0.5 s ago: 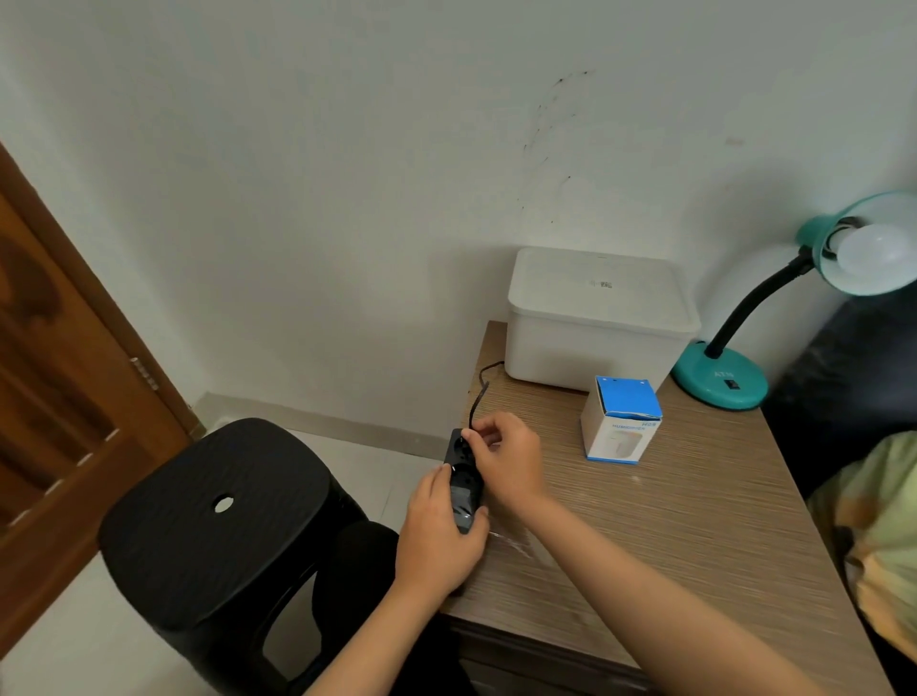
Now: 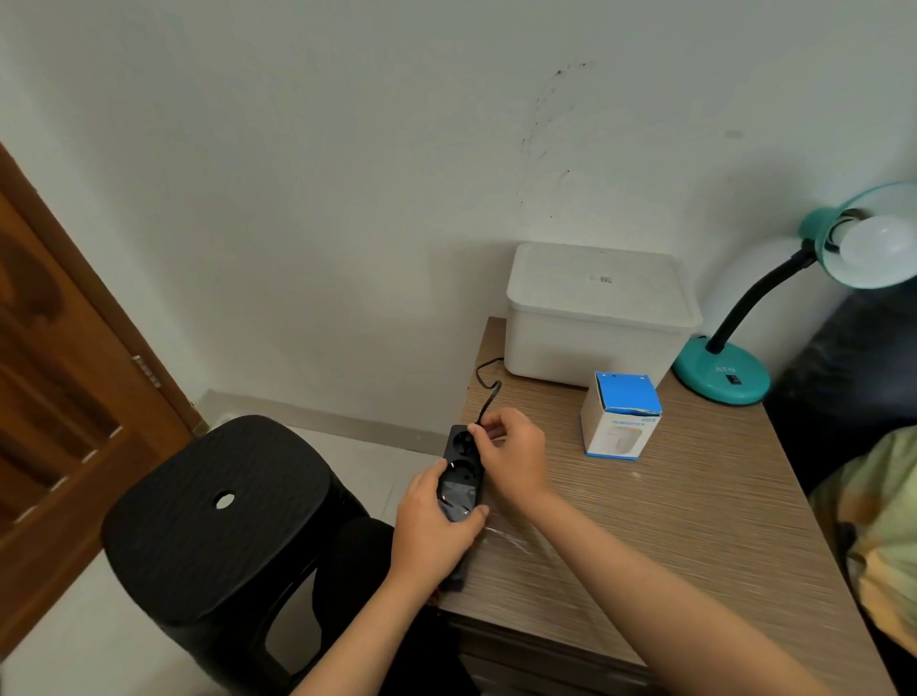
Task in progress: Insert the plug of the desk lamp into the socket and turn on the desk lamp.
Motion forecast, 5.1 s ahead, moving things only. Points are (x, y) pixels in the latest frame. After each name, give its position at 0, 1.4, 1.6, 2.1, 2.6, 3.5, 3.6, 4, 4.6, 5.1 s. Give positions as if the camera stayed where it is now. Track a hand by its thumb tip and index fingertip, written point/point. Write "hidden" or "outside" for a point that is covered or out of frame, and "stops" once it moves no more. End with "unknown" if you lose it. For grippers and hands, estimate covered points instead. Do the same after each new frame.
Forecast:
left hand: (486, 505)/(448, 457) (488, 507)/(452, 459) (490, 507)/(449, 460) (594, 528)/(574, 482) (734, 460)/(718, 431) (727, 432)/(704, 405) stops
right hand: (472, 425)/(481, 428) (460, 438)/(468, 435) (473, 447)/(473, 438) (601, 493)/(601, 491) (762, 433)/(765, 421) (732, 391)/(737, 377) stops

